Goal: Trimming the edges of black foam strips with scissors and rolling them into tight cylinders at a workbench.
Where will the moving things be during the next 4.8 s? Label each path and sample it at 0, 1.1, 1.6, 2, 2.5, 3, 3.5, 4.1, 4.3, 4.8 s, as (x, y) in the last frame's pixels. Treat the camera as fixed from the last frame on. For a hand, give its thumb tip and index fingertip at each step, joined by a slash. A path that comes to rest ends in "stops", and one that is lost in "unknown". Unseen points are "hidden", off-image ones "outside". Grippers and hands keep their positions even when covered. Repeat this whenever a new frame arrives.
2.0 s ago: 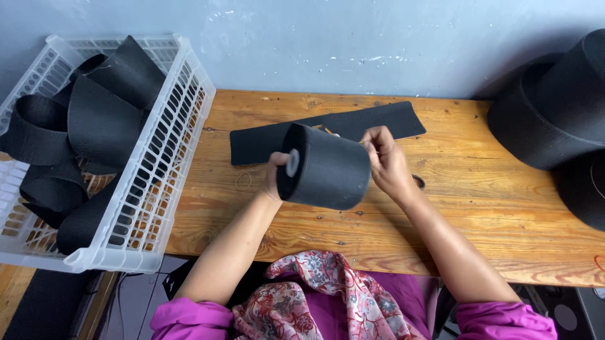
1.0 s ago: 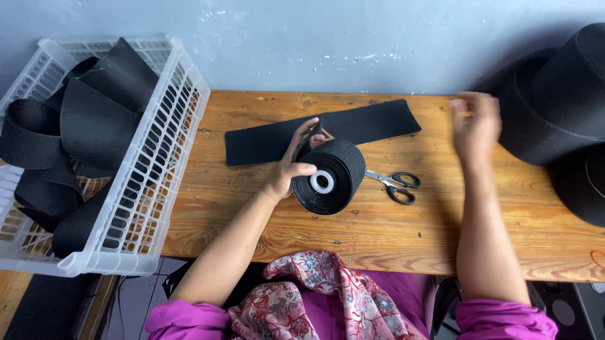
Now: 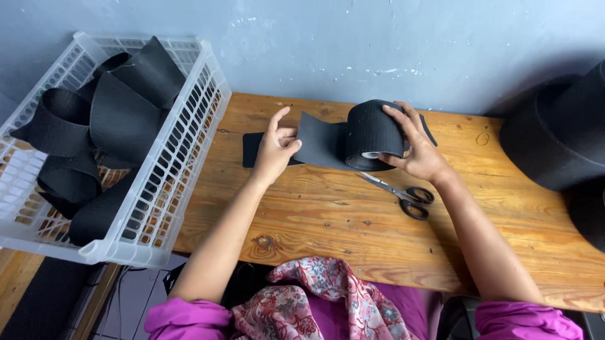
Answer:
small roll of black strip: (375, 136) (381, 116) (408, 112) (422, 110) (434, 114) (450, 122) stops
left hand: (297, 143)/(289, 109) (276, 147)/(266, 122) (276, 148)/(268, 123) (277, 146)/(269, 120) (277, 148)/(268, 121) (280, 149)/(273, 124) (279, 153)/(276, 134) (280, 152)/(280, 136) stops
right hand: (379, 158)/(385, 105) (384, 139)/(374, 108) (410, 123)/(419, 101) (404, 135)/(431, 99) (425, 128)/(455, 93) (325, 168)/(320, 145) (272, 233)/(271, 222) (271, 291)/(241, 293) (268, 293)/(236, 300) (275, 280)/(241, 287)

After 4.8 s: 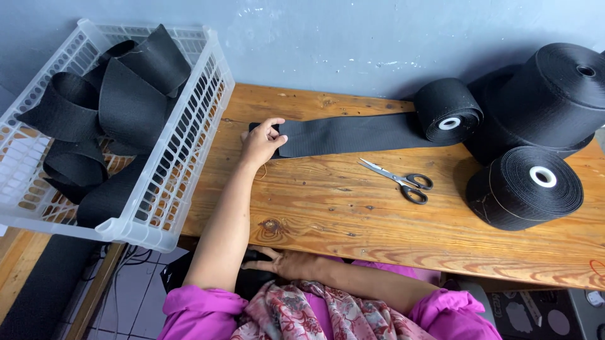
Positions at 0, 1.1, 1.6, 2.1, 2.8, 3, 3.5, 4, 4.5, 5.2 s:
left hand: (285, 138)/(284, 124) (286, 136)/(285, 123) (285, 137)/(285, 125) (283, 138)/(285, 128) (284, 137)/(284, 124) (284, 138)/(284, 125) (284, 138)/(284, 123) (284, 138)/(286, 126) (283, 137)/(284, 125) (246, 262)/(248, 245)
right hand: (280, 262)/(247, 269) (270, 291)/(260, 280) (309, 278)/(278, 273) (342, 278)/(332, 265) (337, 272)/(327, 261) (333, 270)/(321, 261) (309, 284)/(289, 252) (257, 269)/(241, 264) (266, 269)/(251, 252) (266, 254)/(255, 249)

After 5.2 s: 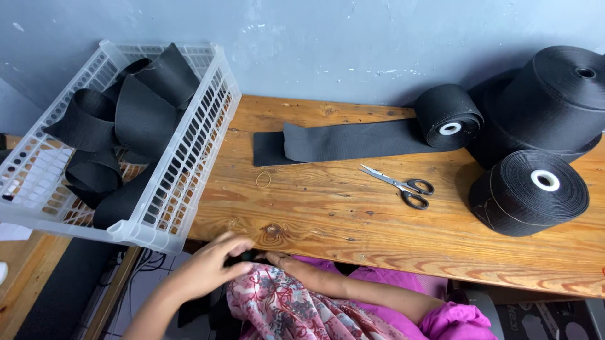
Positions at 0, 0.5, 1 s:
right hand: (269, 260)/(260, 255) (261, 288)/(245, 272) (264, 283)/(248, 269)

